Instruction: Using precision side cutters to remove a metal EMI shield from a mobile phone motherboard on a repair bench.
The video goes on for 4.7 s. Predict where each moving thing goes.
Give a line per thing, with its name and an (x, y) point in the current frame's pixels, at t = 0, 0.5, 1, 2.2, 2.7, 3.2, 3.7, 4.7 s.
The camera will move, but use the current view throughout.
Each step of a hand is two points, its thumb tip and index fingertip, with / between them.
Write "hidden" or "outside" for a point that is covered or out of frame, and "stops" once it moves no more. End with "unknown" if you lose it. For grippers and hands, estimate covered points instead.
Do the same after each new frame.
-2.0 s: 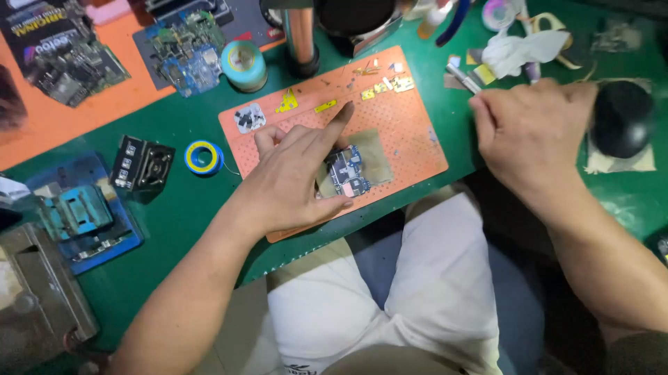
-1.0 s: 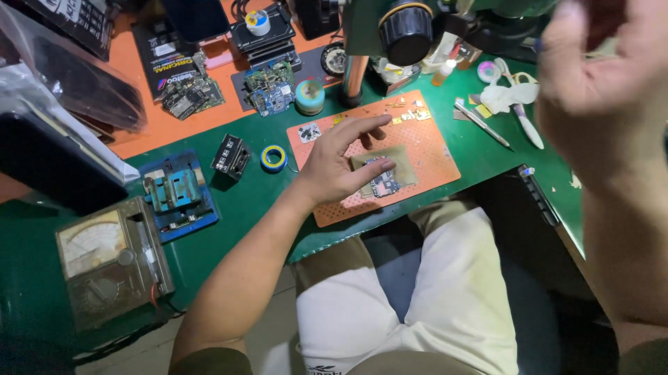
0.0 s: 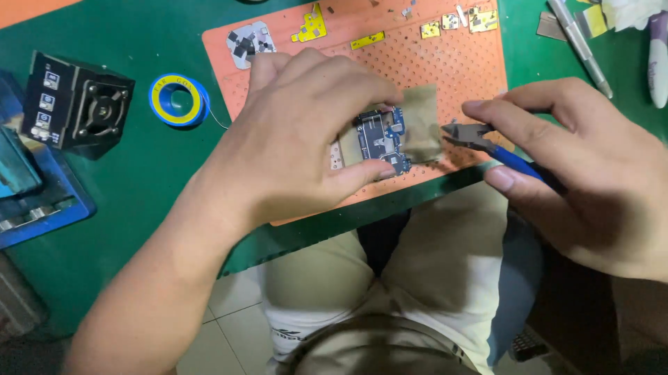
small side cutters with bright blue handles: (493, 143) (421, 147) (414, 149) (487, 163) (489, 126) (458, 138) (465, 144) (415, 144)
small blue phone motherboard with pink pad: (382, 142) (388, 143) (391, 143) (383, 132) (376, 141) (382, 142) (386, 145) (396, 139)
left hand: (386, 176)/(392, 108) (397, 168)/(361, 139) (392, 172)/(357, 140) (455, 175)/(448, 158) (403, 167)/(387, 97) (382, 164)/(395, 99) (387, 162)/(400, 103) (384, 155)/(357, 119)
right hand: (496, 167)/(474, 107) (407, 160)/(420, 124) (429, 145)/(409, 131) (475, 191)/(473, 130) (482, 143)/(482, 100) (446, 148)/(462, 127) (453, 152)/(467, 135) (439, 162)/(415, 143)

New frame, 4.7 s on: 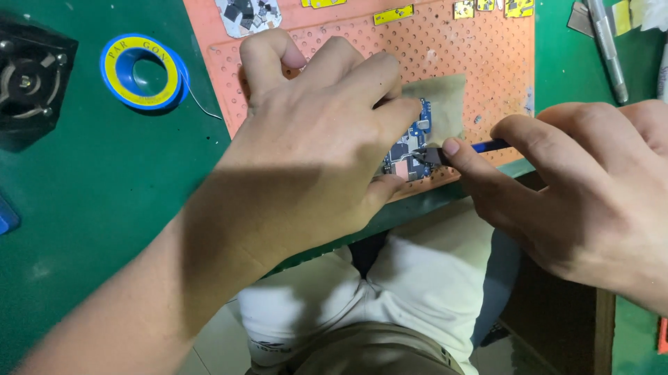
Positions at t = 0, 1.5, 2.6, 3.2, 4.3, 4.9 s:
small side cutters with bright blue handles: (457, 155) (475, 156) (463, 159) (467, 159) (461, 155) (458, 156)
small blue phone motherboard with pink pad: (407, 142) (420, 144) stops
left hand: (418, 166)/(390, 122) (393, 155)/(410, 135) (366, 136)/(377, 160) (394, 144)/(378, 159) (403, 138)/(378, 157) (423, 161)/(376, 157)
right hand: (475, 175)/(449, 152) (482, 163)/(473, 148) (460, 146)/(500, 137) (465, 177)/(458, 144) (471, 153)/(459, 143) (470, 170)/(462, 147)

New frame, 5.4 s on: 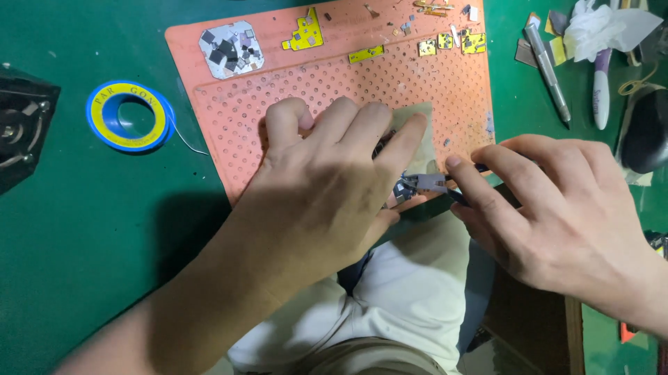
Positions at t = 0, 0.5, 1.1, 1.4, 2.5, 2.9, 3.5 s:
small side cutters with bright blue handles: (455, 183) (437, 179) (435, 178) (435, 177) (434, 181) (523, 193) outside
small blue phone motherboard with pink pad: (398, 181) (394, 168) (390, 168) (390, 168) (393, 169) (407, 188) (504, 212)
left hand: (401, 187)/(407, 115) (376, 186)/(379, 162) (348, 166)/(364, 177) (408, 181)/(361, 179) (406, 187)/(363, 173) (398, 229)/(421, 163) (494, 258)/(519, 180)
right hand: (451, 199)/(456, 158) (435, 195)/(431, 164) (436, 191)/(428, 160) (437, 193)/(431, 161) (435, 193)/(427, 163) (504, 214)/(516, 175) (615, 134)/outside

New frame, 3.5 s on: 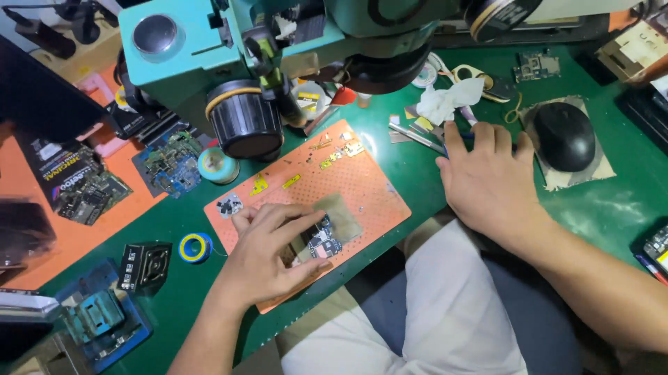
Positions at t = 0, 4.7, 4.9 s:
small side cutters with bright blue handles: (459, 139) (492, 103) (492, 103)
black side cutters with dark teal handles: hidden outside (419, 238)
small blue phone motherboard with pink pad: (322, 236) (348, 203) (348, 203)
left hand: (327, 262)/(324, 219) (340, 192)/(340, 191) (292, 217)/(291, 201)
right hand: (442, 163)/(451, 124) outside (426, 267)/(442, 267)

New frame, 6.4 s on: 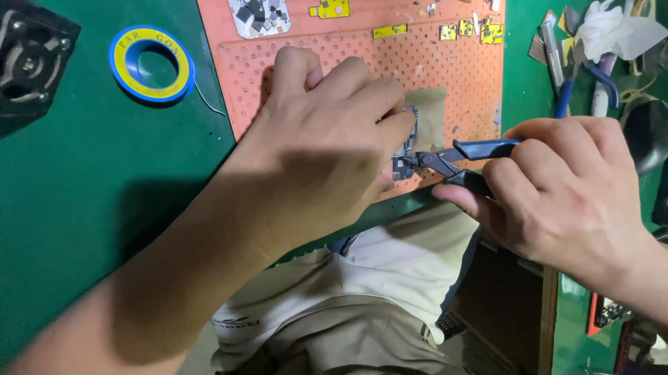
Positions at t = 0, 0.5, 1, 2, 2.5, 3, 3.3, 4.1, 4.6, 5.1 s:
black side cutters with dark teal handles: (461, 164) (458, 158) (449, 159) (443, 158) (449, 159) (446, 156) (447, 156) (451, 159) (472, 159) (545, 217)
small blue phone motherboard with pink pad: (403, 146) (403, 147) (400, 150) (400, 148) (398, 144) (399, 145) (399, 144) (402, 144) (397, 141) (437, 183)
left hand: (394, 175)/(381, 131) (383, 161)/(371, 138) (407, 176)/(369, 143) (369, 142)/(364, 153) (394, 163)/(374, 139) (396, 164)/(371, 141) (394, 178)/(368, 143) (381, 155)/(371, 148) (365, 159)/(385, 139) (526, 205)/(517, 190)
right hand: (430, 193)/(509, 182) (432, 182)/(507, 180) (429, 170)/(497, 188) (459, 156)/(494, 208) (430, 173)/(495, 181) (431, 164)/(493, 176) (430, 169)/(491, 177) (435, 167)/(503, 189) (448, 184)/(525, 181) (566, 228)/(534, 241)

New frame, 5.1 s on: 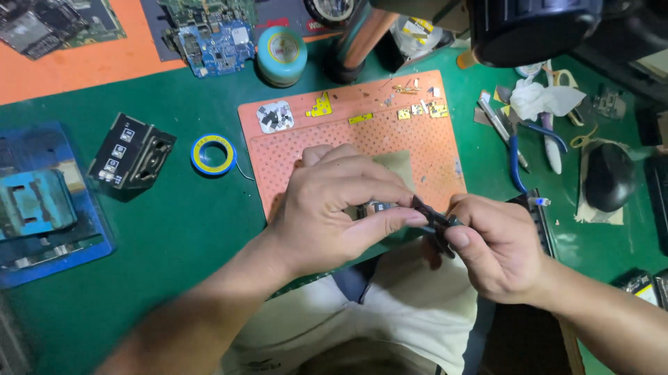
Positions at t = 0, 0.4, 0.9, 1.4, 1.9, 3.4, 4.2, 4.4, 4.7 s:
black side cutters with dark teal handles: (443, 225) (428, 227) (433, 226) (427, 197) (417, 195) (406, 192) stops
small blue phone motherboard with pink pad: (376, 206) (376, 206) (376, 206) (373, 191) (371, 189) stops
left hand: (424, 217)/(413, 208) (423, 225)/(412, 220) (418, 218)/(408, 216) (367, 219)/(371, 174) (363, 210)/(366, 178) (373, 208)/(352, 182) (375, 210)/(354, 179) (380, 202)/(355, 179) (366, 214)/(356, 184)
right hand: (456, 231)/(456, 248) (451, 223)/(436, 252) (457, 228)/(428, 244) (422, 213)/(448, 197) (402, 216)/(455, 207) (410, 184)/(441, 210) (427, 182)/(443, 213) (434, 184)/(442, 211) (432, 188)/(446, 215)

